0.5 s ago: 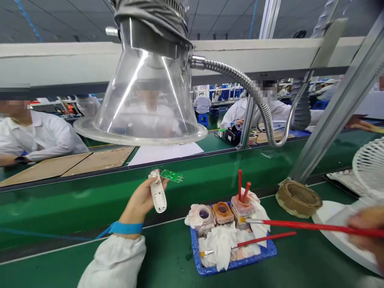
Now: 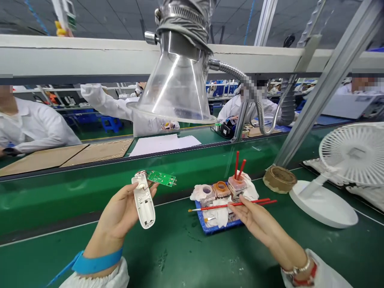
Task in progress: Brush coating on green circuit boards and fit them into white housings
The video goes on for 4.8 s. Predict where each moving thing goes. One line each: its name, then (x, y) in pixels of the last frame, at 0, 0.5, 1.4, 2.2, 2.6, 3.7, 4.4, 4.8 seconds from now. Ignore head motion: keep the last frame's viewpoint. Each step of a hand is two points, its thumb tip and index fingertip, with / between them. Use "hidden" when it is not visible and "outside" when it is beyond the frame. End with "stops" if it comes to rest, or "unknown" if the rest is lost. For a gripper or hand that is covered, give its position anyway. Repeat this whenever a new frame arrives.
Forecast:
red-handled brush: (231, 205) (223, 206) (219, 226) stops
white plastic housing: (143, 200) (153, 217) (161, 226) (157, 225) (165, 239) (165, 221) (156, 192) (152, 192)
green circuit board with display: (161, 178) (176, 195) hidden hidden (169, 245) (189, 211) (173, 210) (157, 231)
left hand: (139, 183)/(146, 176) (141, 182)/(163, 184) (163, 236)/(184, 199) (163, 247)/(172, 186) (173, 211)/(180, 200) (166, 202)/(171, 181) (154, 207)/(170, 192) (157, 204)/(167, 199)
right hand: (237, 199)/(238, 200) (237, 199)/(236, 199) (156, 191)/(137, 183) (164, 192)/(150, 182) (176, 229)/(159, 208) (193, 213)/(182, 197) (166, 228)/(171, 193) (157, 242)/(164, 208)

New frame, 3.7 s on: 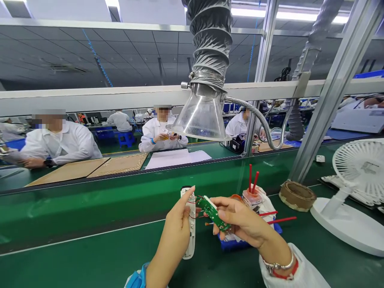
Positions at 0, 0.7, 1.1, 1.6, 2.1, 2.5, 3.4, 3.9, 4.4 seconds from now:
white plastic housing: (190, 223) (182, 197) (178, 196) (186, 203) (186, 220) (187, 211) (199, 230) (198, 236) (192, 223)
green circuit board with display: (213, 214) (200, 211) (188, 226) (198, 221) (196, 222) (197, 223) (201, 217) (198, 218) (190, 216)
left hand: (191, 206)/(193, 188) (180, 209)/(193, 197) (183, 207)/(192, 203) (190, 219)/(204, 208) (188, 209)/(203, 207) (189, 214)/(205, 212) (201, 216)/(193, 190) (198, 209)/(183, 190) (195, 206)/(192, 194)
right hand: (217, 213)/(204, 202) (196, 223)/(196, 198) (190, 235)/(192, 208) (199, 227)/(199, 204) (197, 228)/(199, 207) (199, 229)/(202, 207) (212, 221)/(200, 203) (207, 220)/(194, 204) (188, 220)/(185, 217)

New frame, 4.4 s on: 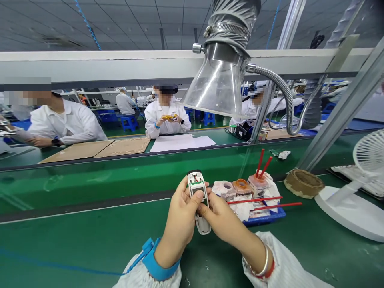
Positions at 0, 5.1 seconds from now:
left hand: (204, 188)/(199, 176) (166, 280)/(193, 267)

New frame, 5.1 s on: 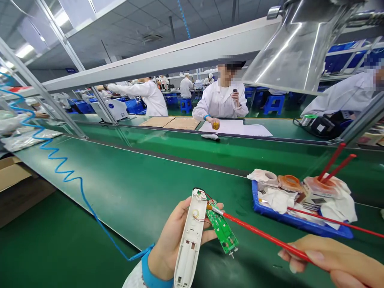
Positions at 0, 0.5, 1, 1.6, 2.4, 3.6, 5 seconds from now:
red-handled brush: hidden hidden (370, 196) (291, 198) stops
white plastic housing: (191, 238) (189, 236) (183, 226) (200, 226) (218, 229) (228, 235) (229, 228)
green circuit board with display: (223, 230) (219, 227) (209, 215) (229, 235) (247, 239) (245, 232) (240, 229)
left hand: (198, 198)/(216, 202) (196, 198)/(212, 202) (189, 196)/(199, 190) (206, 201)/(220, 197) (218, 194)/(240, 204) (231, 206)/(240, 206) (225, 213)/(240, 224)

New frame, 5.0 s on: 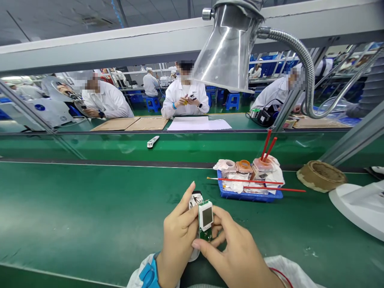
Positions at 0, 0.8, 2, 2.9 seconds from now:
white plastic housing: (196, 224) (201, 233) (202, 228) (203, 235)
left hand: (192, 210)/(206, 217) (200, 214)/(208, 193) (196, 208)/(189, 183) (199, 213)/(213, 218)
right hand: (202, 239)/(204, 205) (216, 227)/(206, 198) (214, 226)/(204, 205) (216, 229)/(205, 212)

